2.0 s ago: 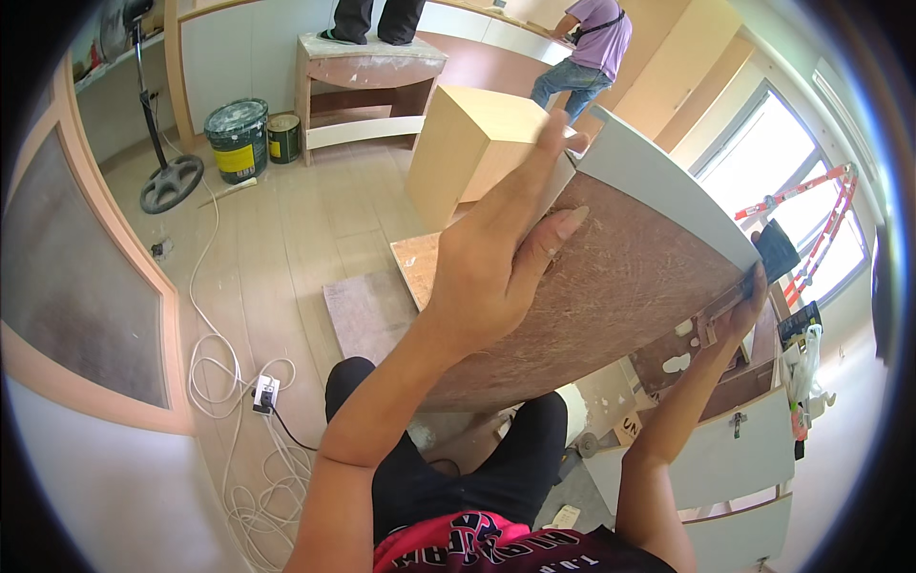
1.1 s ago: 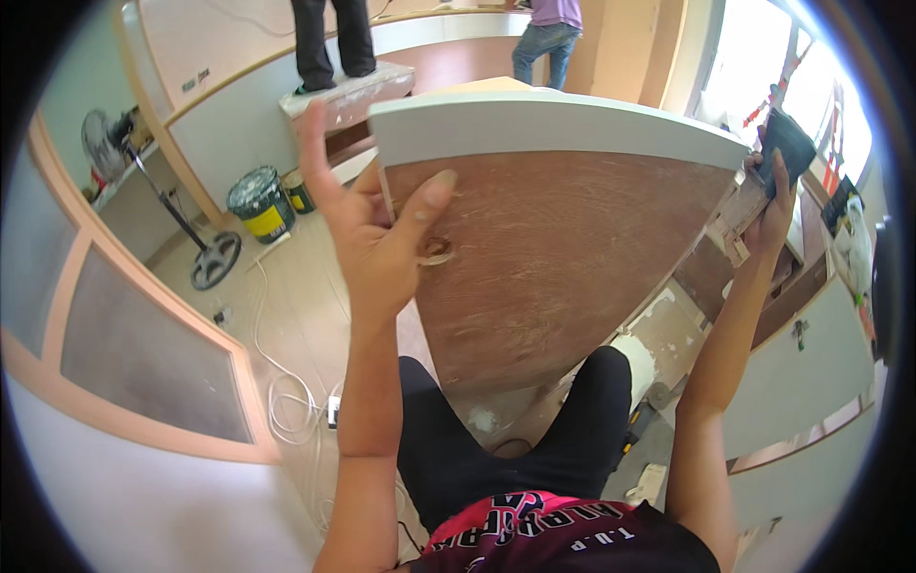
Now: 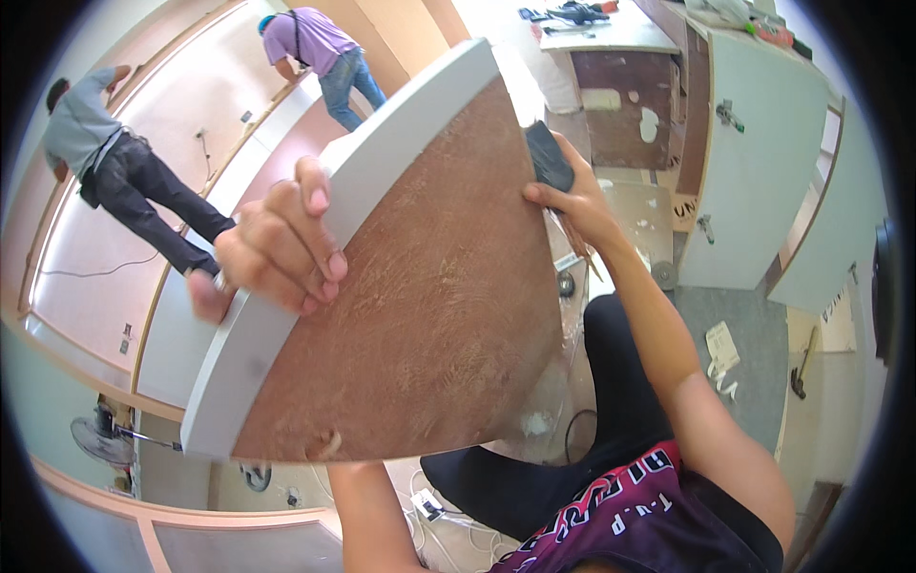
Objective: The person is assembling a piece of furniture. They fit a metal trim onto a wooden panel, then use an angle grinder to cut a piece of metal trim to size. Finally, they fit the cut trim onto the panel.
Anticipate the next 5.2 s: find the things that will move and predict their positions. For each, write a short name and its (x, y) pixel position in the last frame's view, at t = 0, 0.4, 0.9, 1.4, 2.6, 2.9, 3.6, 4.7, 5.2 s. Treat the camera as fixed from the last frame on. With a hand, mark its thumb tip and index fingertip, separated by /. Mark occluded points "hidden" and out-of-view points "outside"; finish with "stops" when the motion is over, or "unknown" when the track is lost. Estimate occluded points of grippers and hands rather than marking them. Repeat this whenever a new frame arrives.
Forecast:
brown plywood panel: (422, 301) (431, 321) (420, 372) (451, 310) (439, 237) (424, 228) (412, 226) (424, 224) (433, 212)
sandpaper-wrapped wood block: (550, 165) (454, 149) (539, 197) (512, 303) (432, 98) (413, 82) (391, 72) (387, 52) (409, 76)
aluminium trim piece: (336, 201) (305, 169) (172, 218) (195, 211) (295, 197) (267, 240) (248, 258) (247, 250) (244, 241)
left hand: (173, 276)/(302, 318) (142, 330)/(331, 261) (160, 136)/(183, 190) (207, 188)/(172, 267) (366, 110)/(323, 152) (356, 110)/(318, 156) (354, 99)/(325, 163) (361, 103)/(326, 158) (361, 95)/(329, 149)
right hand: (522, 195)/(534, 135) (405, 185)/(413, 126) (531, 219)/(522, 188) (531, 310)/(508, 253) (437, 77)/(420, 72) (425, 73)/(401, 57) (397, 49)/(365, 49) (393, 48)/(365, 46) (413, 68)/(388, 56)

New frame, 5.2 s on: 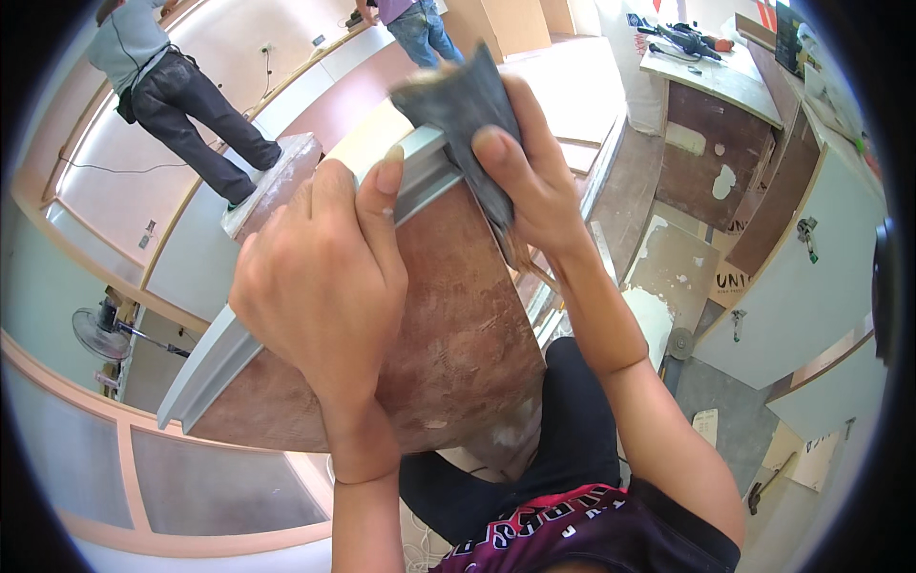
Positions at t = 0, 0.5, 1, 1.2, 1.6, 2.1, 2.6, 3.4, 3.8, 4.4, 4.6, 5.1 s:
brown plywood panel: (444, 337) (469, 336) (449, 345) (446, 340) (469, 343) (489, 339) (474, 338) (390, 394) (390, 416) (406, 364) (318, 434) (269, 457)
sandpaper-wrapped wood block: (469, 132) (501, 149) (429, 87) (471, 131) (499, 149) (637, 133) (599, 354) (580, 458) stops
aluminium trim piece: (236, 329) (260, 315) (234, 341) (236, 337) (247, 328) (388, 207) (367, 217) (237, 340) (262, 322) (309, 248) (246, 345) (207, 387)
left hand: (397, 158)/(348, 210) (407, 155)/(360, 202) (373, 163)/(336, 193) (374, 163)/(332, 180) (395, 148)/(350, 174) (402, 159)/(356, 220) (395, 171)/(344, 216) (408, 248)/(334, 191) (409, 258)/(347, 214) (203, 450)/(158, 435) (183, 465)/(169, 433) (193, 438)/(187, 410)
right hand: (475, 137)/(452, 90) (492, 147)/(478, 99) (434, 80)/(395, 42) (451, 121)/(437, 75) (501, 154)/(484, 98) (625, 34)/(580, 14) (599, 353)/(608, 334) (423, 194)/(465, 181) (446, 180)/(486, 185) (500, 146)/(473, 121) (542, 155)/(508, 124) (212, 411)/(145, 356)

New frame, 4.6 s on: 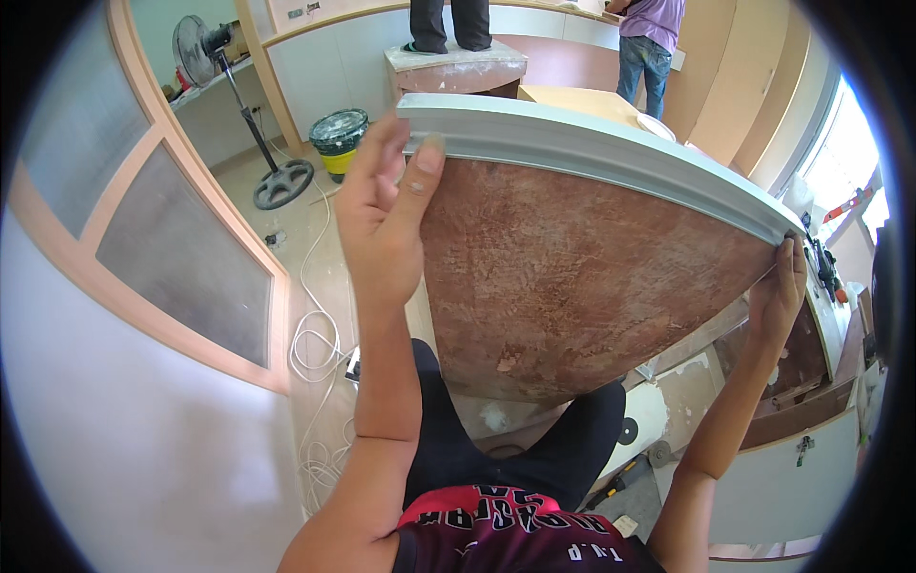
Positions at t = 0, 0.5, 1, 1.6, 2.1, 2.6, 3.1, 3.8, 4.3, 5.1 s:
brown plywood panel: (565, 272) (543, 248) (489, 274) (472, 255) (511, 256) (592, 272) (516, 255) (485, 264) (457, 262) (509, 267)
aluminium trim piece: (608, 150) (565, 127) (435, 125) (432, 128) hidden (801, 461) (694, 449) (648, 398) (643, 384) (627, 415)
left hand: (453, 147)/(431, 105) (446, 144)/(439, 119) (460, 161)/(458, 161) (456, 164)/(450, 154) (452, 150)/(453, 145) (462, 135)/(428, 124) (473, 145)/(443, 123) (454, 142)/(424, 118) (408, 150)/(378, 120) (432, 318)/(411, 280)
right hand: (789, 247)/(779, 219) (626, 158)/(629, 56) (518, 135)/(537, 104) (519, 129)/(527, 92) unknown

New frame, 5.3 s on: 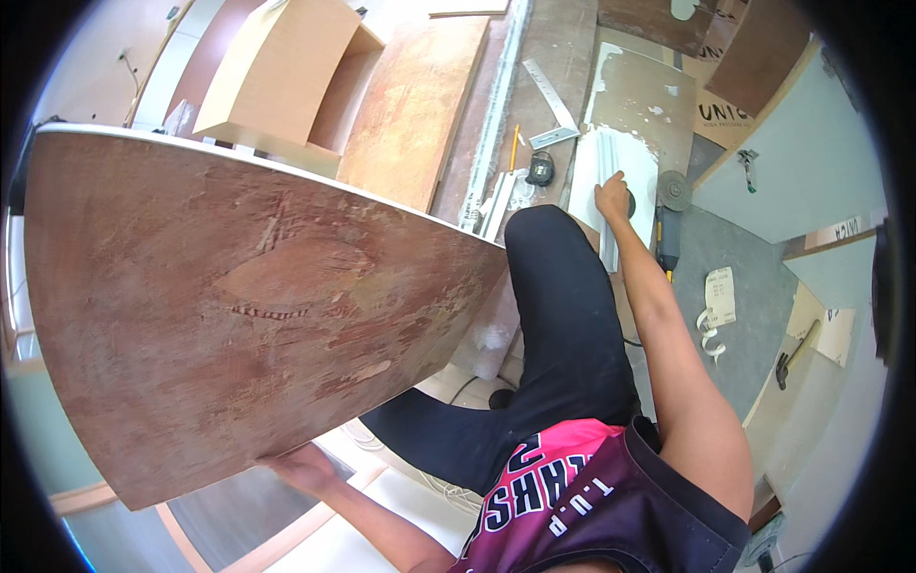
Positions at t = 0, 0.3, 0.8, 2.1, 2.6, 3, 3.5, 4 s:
brown plywood panel: (258, 294) (256, 310) (271, 279) (337, 139) (395, 108) (400, 133) (415, 181) (405, 192)
aluminium trim piece: (498, 206) (498, 206) (505, 209) (669, 225) (707, 284) (703, 303) (697, 310) (655, 287)
left hand: (253, 464)/(244, 428) (234, 499)/(223, 460) (158, 510)/(146, 476) (185, 18)/(186, 17) outside/(333, 0) (375, 37)/(368, 27) (461, 234)/(458, 192) (463, 188)/(459, 165)
right hand: (601, 185)/(621, 177) (566, 175)/(570, 153) (510, 207)/(500, 186) (716, 201)/(718, 189) (745, 274)/(748, 263) (742, 294)/(744, 283) (730, 294)/(726, 286) (701, 274)/(702, 254)

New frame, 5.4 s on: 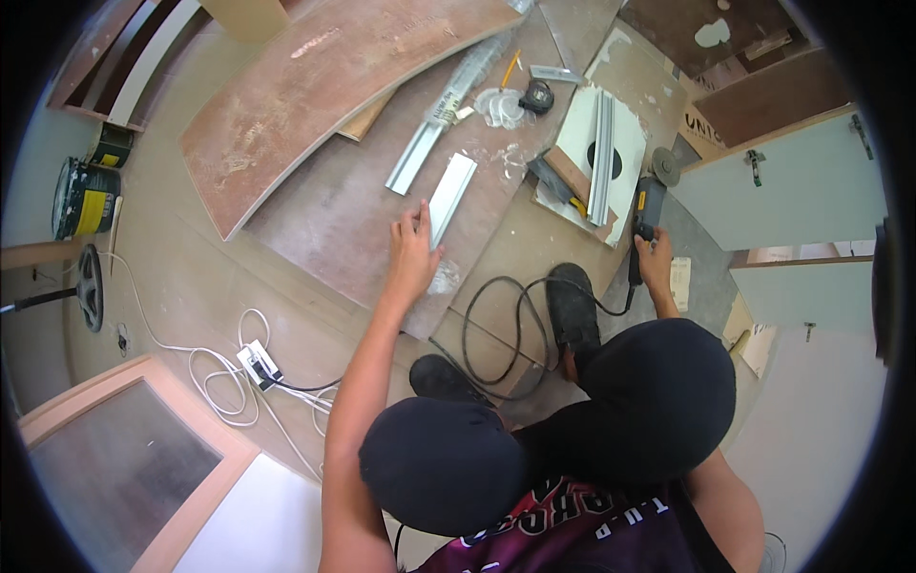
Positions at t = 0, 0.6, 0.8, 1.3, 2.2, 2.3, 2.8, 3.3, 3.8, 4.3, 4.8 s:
aluminium trim piece: (444, 208) (413, 241) (434, 227) (422, 239) stops
grey angle grinder: (650, 205) (646, 206) (656, 209) (650, 184) (690, 261) (694, 265) (696, 264) (668, 263) (659, 249) stops
grey-brown grinding disc: (666, 166) (663, 161) (675, 163) (672, 114) (722, 225) (726, 232) (718, 226) (686, 200) (673, 171) stops
grinder lock nut: (666, 166) (663, 162) (676, 164) (669, 116) hidden hidden hidden hidden (666, 193) (661, 196) (661, 186)
left hand: (439, 247)/(423, 200) (415, 265)/(411, 221) (453, 246)/(453, 213) (651, 156)/(646, 153) (701, 256)/(700, 231) (705, 261)/(703, 237) (709, 270)/(700, 241) (647, 228)/(664, 215) (606, 216)/(656, 207) (595, 209)/(658, 207) (587, 205)/(649, 193)
right hand: (636, 234)/(654, 223) (630, 223)/(647, 223) (638, 226)/(656, 224) (648, 242)/(646, 201) (756, 215)/(704, 187) (757, 242)/(715, 192) (754, 223)/(713, 197) (691, 203)/(683, 168) (683, 200)/(670, 171) (667, 204)/(666, 177) (666, 186)/(656, 172)

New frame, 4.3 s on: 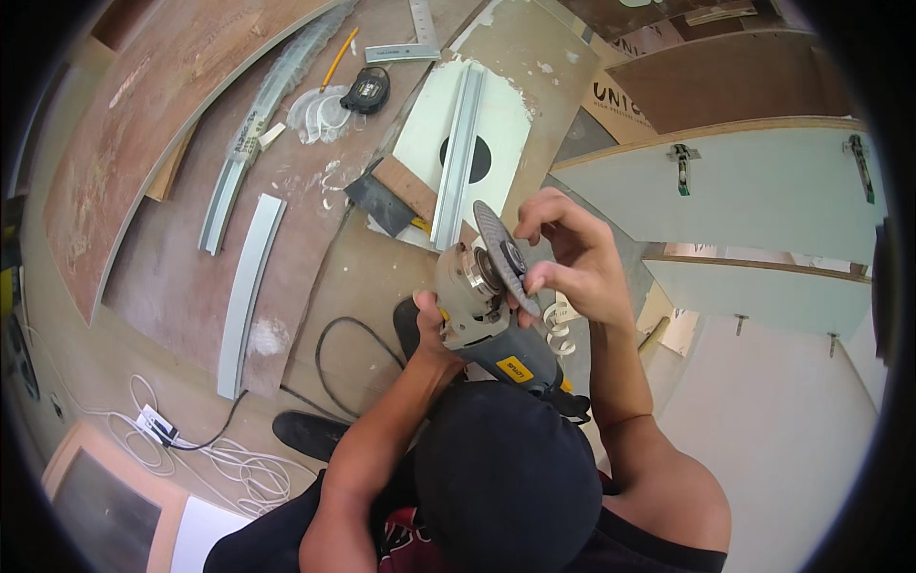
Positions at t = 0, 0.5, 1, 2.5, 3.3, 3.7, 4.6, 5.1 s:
grey angle grinder: (501, 341) (496, 335) (460, 307) (412, 320) (431, 330) (433, 325) (432, 336) (433, 336)
grey-brown grinding disc: (507, 258) (500, 253) (488, 189) (516, 157) stops
black cutting disc: (471, 158) (471, 158) (471, 158) (532, 201) (395, 263) stops
grinder lock nut: (512, 256) (513, 240) hidden hidden (455, 240) (451, 240) (385, 290) (384, 286)
left hand: (389, 298)/(513, 264) (385, 285)/(499, 244) (376, 254)/(455, 227) (314, 259)/(398, 228) (339, 267)/(402, 222) (347, 262)/(391, 228) stops
right hand: (521, 271)/(526, 222) (522, 241)/(507, 216) (529, 171)/(514, 162) (547, 200)/(545, 193) (410, 250)/(415, 236) (448, 255)/(440, 220) (402, 303)/(388, 289) (398, 302)/(384, 270)

